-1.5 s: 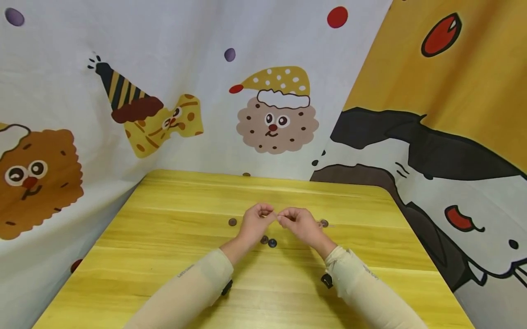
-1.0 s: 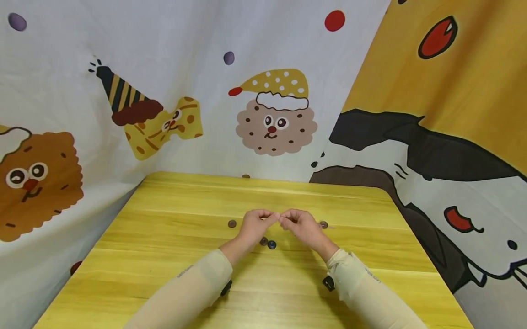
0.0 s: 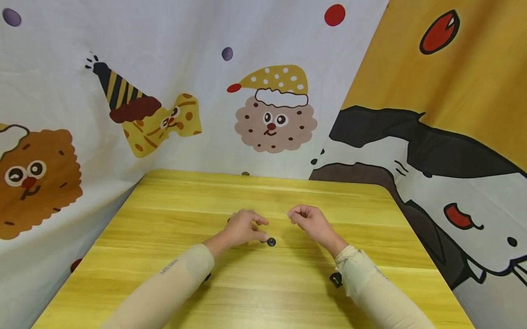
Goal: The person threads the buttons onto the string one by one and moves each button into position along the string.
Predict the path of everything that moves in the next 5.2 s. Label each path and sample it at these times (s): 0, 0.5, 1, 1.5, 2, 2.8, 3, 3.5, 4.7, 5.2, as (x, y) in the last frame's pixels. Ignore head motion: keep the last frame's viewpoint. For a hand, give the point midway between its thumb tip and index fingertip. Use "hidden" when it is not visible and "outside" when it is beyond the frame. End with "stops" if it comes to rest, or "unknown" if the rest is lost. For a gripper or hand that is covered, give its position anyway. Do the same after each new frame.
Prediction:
black button: (271, 242) (272, 242) (274, 239) (274, 208) (277, 208) stops
left hand: (271, 231) (276, 245) (277, 240) (271, 207) (275, 208) stops

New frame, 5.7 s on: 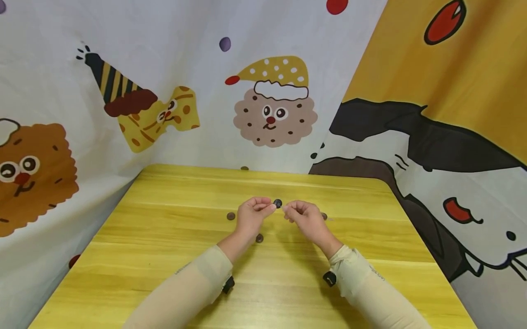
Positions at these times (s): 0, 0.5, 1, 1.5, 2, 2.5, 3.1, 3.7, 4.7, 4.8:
black button: (278, 203) (278, 203) (279, 204) (280, 205) (281, 207) (281, 209) (279, 213) (279, 211) (288, 212) (293, 212)

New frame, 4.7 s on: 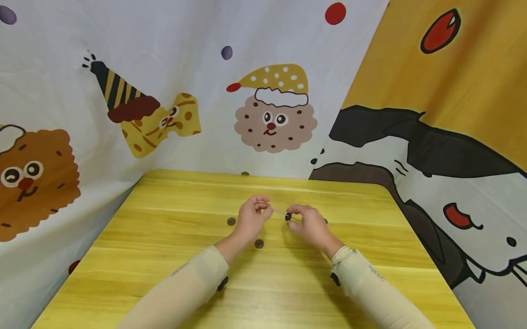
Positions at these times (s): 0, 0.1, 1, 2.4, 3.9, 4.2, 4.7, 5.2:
black button: (288, 217) (294, 217) (311, 224) hidden hidden hidden hidden hidden
left hand: (273, 205) (269, 202) (264, 202) (278, 208) (236, 221) stops
right hand: (288, 217) (294, 219) (315, 217) (278, 215) (287, 219) stops

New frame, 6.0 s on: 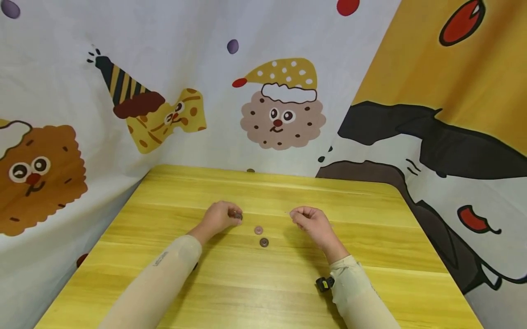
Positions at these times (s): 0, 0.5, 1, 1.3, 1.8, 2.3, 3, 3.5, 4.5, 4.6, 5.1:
brown button: (239, 217) (255, 204) (274, 203) (274, 203) (276, 204) (278, 205) (279, 213) (275, 216) (277, 212) stops
thin pale string: (290, 213) (288, 210) (283, 207) (280, 208) (280, 208) (281, 207) (281, 212) stops
left hand: (242, 220) (254, 205) (273, 203) (273, 204) (276, 205) (278, 206) (277, 206) (276, 208) (278, 210) (278, 211) (275, 207)
right hand: (293, 217) (291, 212) (285, 208) (283, 209) (283, 210) (283, 210) (282, 212) stops

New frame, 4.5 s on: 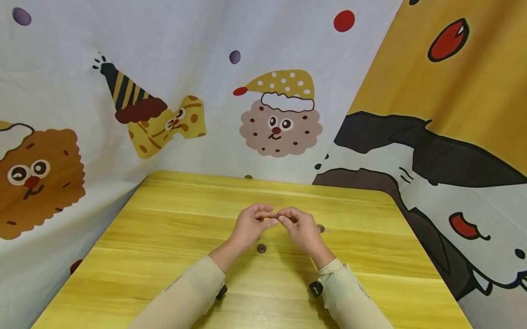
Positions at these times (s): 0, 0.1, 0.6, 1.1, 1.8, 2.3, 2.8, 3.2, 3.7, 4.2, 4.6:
black button: hidden hidden hidden hidden hidden hidden (316, 229) (309, 230) (301, 232) (300, 233) (295, 238)
brown button: (276, 217) (276, 216) (277, 213) (277, 213) (280, 220) (276, 219) (279, 218) (281, 221) (306, 229) (303, 232) (296, 236)
thin pale string: (278, 217) (278, 217) (278, 216) (278, 217) (280, 219) (277, 217) (275, 215) (276, 217) (278, 214) (274, 221) (267, 223)
pinkish brown button: (321, 228) (321, 228) (321, 228) (321, 228) (321, 228) (321, 228) (321, 228) (321, 228) (298, 235) (298, 235) (294, 240)
left hand: (276, 215) (277, 216) (274, 212) (275, 213) (278, 211) (277, 212) (275, 211) (274, 209) (256, 197) (258, 201) (260, 205)
right hand: (279, 217) (279, 217) (280, 219) (279, 219) (283, 220) (279, 219) (274, 218) (278, 224) (304, 234) (298, 236) (293, 222)

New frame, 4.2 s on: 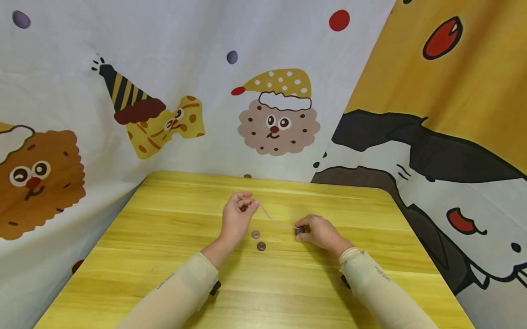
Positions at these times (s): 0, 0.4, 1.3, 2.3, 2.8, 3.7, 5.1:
dark brown button: (261, 246) (261, 246) (261, 246) (261, 246) (261, 246) (263, 243) (269, 231)
thin pale string: (273, 219) (266, 220) (268, 214) (272, 218) (286, 215) (284, 221) (282, 221)
left hand: (257, 199) (258, 203) (265, 208) (269, 214) (273, 231) (266, 247) (271, 235)
right hand: (297, 234) (291, 220) (270, 216) (274, 219) (286, 216) (286, 224) (285, 222)

